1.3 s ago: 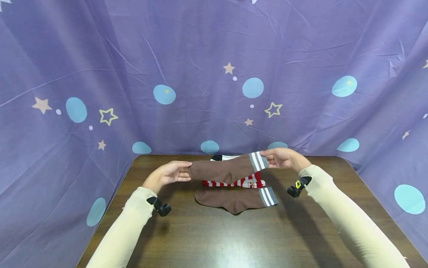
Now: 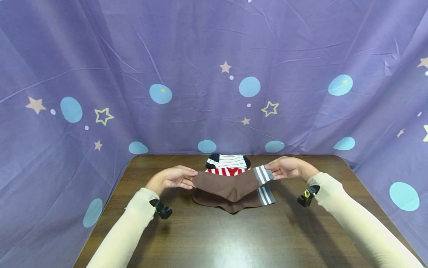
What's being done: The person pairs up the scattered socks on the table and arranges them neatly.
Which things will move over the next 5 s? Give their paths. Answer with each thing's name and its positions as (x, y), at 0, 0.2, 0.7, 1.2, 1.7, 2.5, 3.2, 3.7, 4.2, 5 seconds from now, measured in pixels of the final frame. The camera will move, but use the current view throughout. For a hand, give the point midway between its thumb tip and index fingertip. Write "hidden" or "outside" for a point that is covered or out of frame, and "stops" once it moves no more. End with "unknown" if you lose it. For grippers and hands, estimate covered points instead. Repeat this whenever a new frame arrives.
brown sock with gray and white striped cuff: (233, 186) (233, 189) (232, 194) stops
left hand: (192, 175) (192, 177) (192, 180) (193, 182) (194, 185) (195, 188) (194, 190) stops
right hand: (261, 169) (261, 171) (261, 176) (261, 179) (261, 181) (259, 185) (260, 188) stops

